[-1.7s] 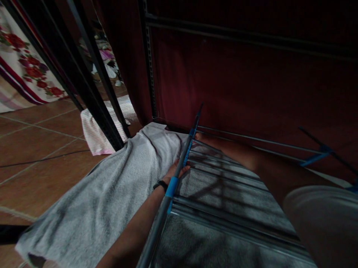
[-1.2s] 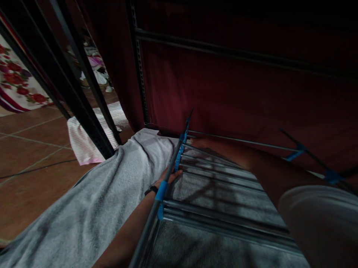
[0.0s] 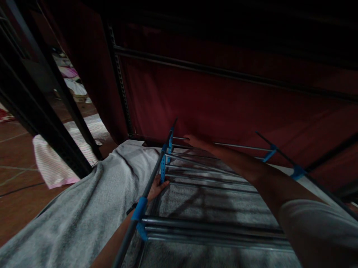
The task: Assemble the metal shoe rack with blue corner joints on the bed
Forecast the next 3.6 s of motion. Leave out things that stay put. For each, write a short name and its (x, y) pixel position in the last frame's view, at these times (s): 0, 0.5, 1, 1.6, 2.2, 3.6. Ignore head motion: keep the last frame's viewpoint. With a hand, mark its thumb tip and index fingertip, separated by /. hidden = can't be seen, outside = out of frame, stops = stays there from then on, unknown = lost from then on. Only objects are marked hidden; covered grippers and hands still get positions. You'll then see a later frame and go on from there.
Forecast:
right hand: (184, 141)/(182, 142) (174, 140)/(173, 137) (169, 138)/(171, 137) (171, 138)/(172, 138) (175, 137)/(174, 140) (215, 197)/(205, 191)

